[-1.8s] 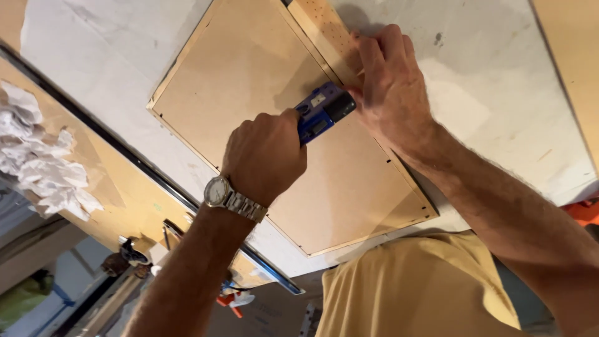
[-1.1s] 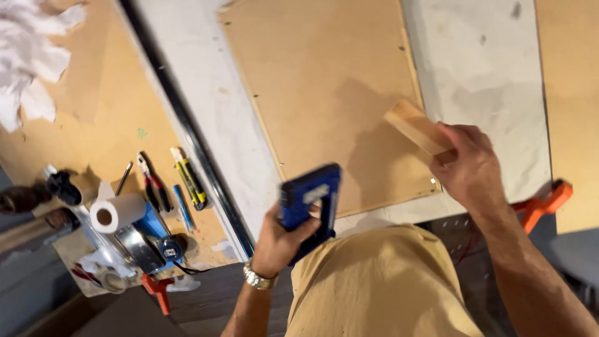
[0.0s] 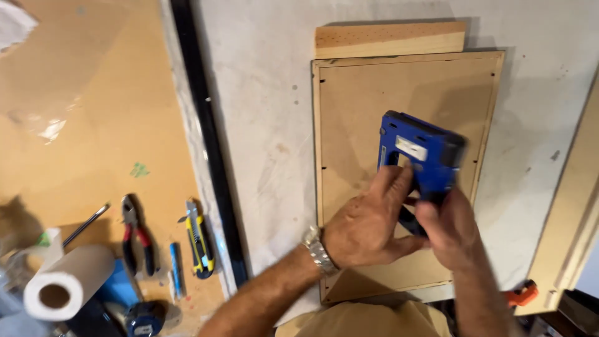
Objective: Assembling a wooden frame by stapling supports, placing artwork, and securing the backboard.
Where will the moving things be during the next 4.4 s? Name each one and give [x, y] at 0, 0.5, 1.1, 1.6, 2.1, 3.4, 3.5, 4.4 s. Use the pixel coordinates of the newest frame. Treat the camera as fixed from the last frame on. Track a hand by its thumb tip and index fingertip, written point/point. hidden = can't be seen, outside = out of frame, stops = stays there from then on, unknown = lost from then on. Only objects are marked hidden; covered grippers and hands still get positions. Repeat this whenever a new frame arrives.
blue staple gun: [420, 164] [390, 134] [373, 116] [369, 97] [375, 101] [477, 125] [478, 126] [498, 102]
wooden block: [389, 39] [380, 32] [358, 24] [354, 20] [353, 27] [380, 40] [381, 38] [383, 49]
left hand: [428, 242]/[408, 161] [354, 64]/[346, 7] [332, 35]/[334, 13] [328, 28]/[331, 10] [326, 28]/[333, 19] [445, 13]/[440, 14] [449, 5]/[447, 13] [441, 23]/[450, 11]
right hand: [419, 206]/[417, 164] [386, 142]/[385, 143] [364, 126]/[358, 128] [367, 94]/[363, 102] [374, 93]/[375, 105] [473, 135]/[486, 161] [474, 135]/[478, 158] [500, 98]/[488, 111]

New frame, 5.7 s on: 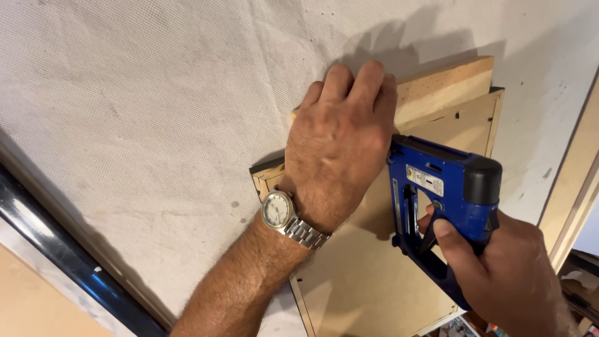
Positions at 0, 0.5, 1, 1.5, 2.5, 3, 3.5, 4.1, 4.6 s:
blue staple gun: [442, 204] [463, 199] [472, 270] outside outside outside outside outside outside
wooden block: [412, 98] [409, 103] [401, 101] [410, 334] outside outside outside stops
left hand: [369, 91]/[378, 91] [369, 100]/[380, 97] [352, 96]/[368, 82] outside outside outside outside outside outside
right hand: [445, 228]/[443, 232] [458, 200]/[453, 220] [476, 289]/[474, 288] outside outside outside outside outside outside

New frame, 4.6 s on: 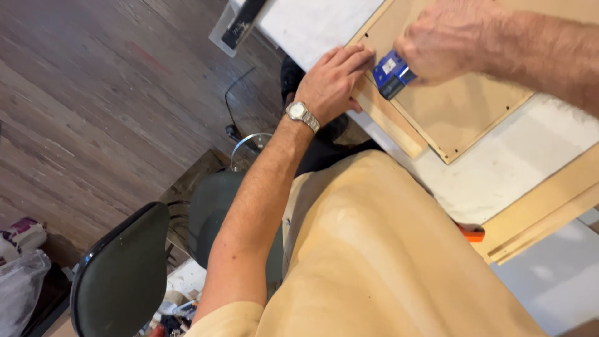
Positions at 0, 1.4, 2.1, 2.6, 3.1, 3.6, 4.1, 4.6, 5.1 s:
blue staple gun: [398, 71] [438, 109] [475, 126] [475, 145] [470, 148] [475, 141] [580, 162] stops
wooden block: [382, 113] [405, 136] [398, 129] [389, 119] [388, 118] [389, 117] [386, 140] [466, 55] outside
left hand: [358, 114]/[373, 57] [390, 145]/[408, 102] [400, 164]/[432, 128] [417, 165]/[443, 136] [416, 167]/[444, 137] [420, 167]/[443, 137] [419, 163]/[419, 159] [494, 40]/outside outside
right hand: [403, 75]/[423, 52] [450, 124]/[464, 101] [489, 141]/[500, 121] [488, 161]/[498, 144] [480, 163]/[493, 144] [484, 151]/[497, 141] [596, 140]/[573, 159] [573, 141]/outside outside

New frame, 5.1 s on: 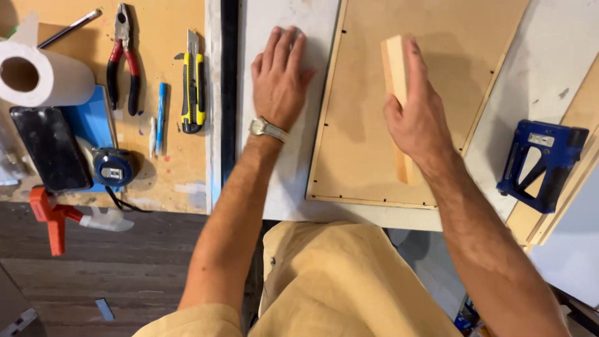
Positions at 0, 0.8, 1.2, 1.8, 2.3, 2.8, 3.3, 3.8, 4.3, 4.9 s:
wooden block: [400, 98] [356, 72] [373, 51] [384, 4] outside outside [443, 9] [444, 8] [482, 25] [495, 24]
left hand: [315, 66]/[301, 35] [307, 61]/[301, 36] [307, 60]/[300, 34] [302, 55]/[296, 32] [302, 54]/[296, 30] [305, 56]/[298, 31] stops
right hand: [396, 96]/[412, 41] [355, 75]/[355, 21] [367, 33]/outside outside outside outside outside outside outside outside

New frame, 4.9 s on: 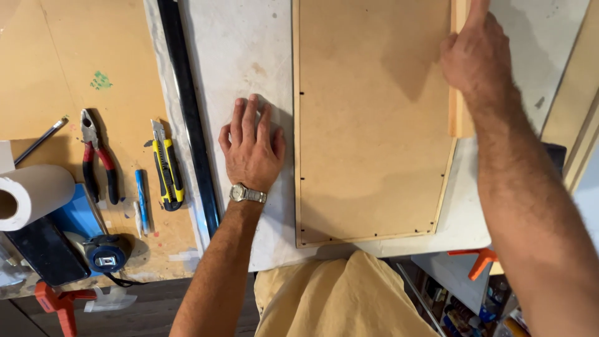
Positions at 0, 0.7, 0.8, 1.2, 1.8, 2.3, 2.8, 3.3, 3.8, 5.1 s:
wooden block: [461, 66] [483, 73] [489, 72] [514, 98] [500, 121] [500, 109] [492, 106] [497, 64] [565, 112] [482, 120]
right hand: [456, 34]/outside [489, 52]/[504, 2] [486, 50]/[501, 3] [500, 46]/[519, 44] [496, 128]/[495, 89] [503, 128]/[481, 89] [516, 104]/[461, 92] [492, 86]/[506, 56] [565, 95]/[569, 90] [439, 106]/[453, 90]

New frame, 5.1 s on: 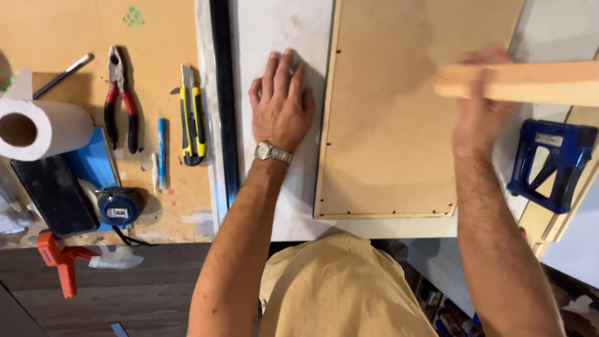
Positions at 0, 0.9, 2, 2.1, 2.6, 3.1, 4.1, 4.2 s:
wooden block: [524, 82] [391, 36] [387, 169] [379, 170] [383, 228] [369, 223] [388, 230] [374, 249]
left hand: [305, 88]/[302, 64] [302, 87]/[296, 63] [294, 145]/[290, 118] [295, 146]/[290, 119] [296, 147]/[291, 119] [297, 144]/[294, 120] [293, 195]/[286, 177] [294, 196]/[287, 178]
right hand: [479, 69]/[495, 52] [342, 51]/[348, 33] [334, 156]/[339, 148] [333, 158]/[338, 149] [334, 214]/[336, 200] [329, 219]/[336, 210] [356, 232]/[356, 222] [354, 253]/[350, 228]

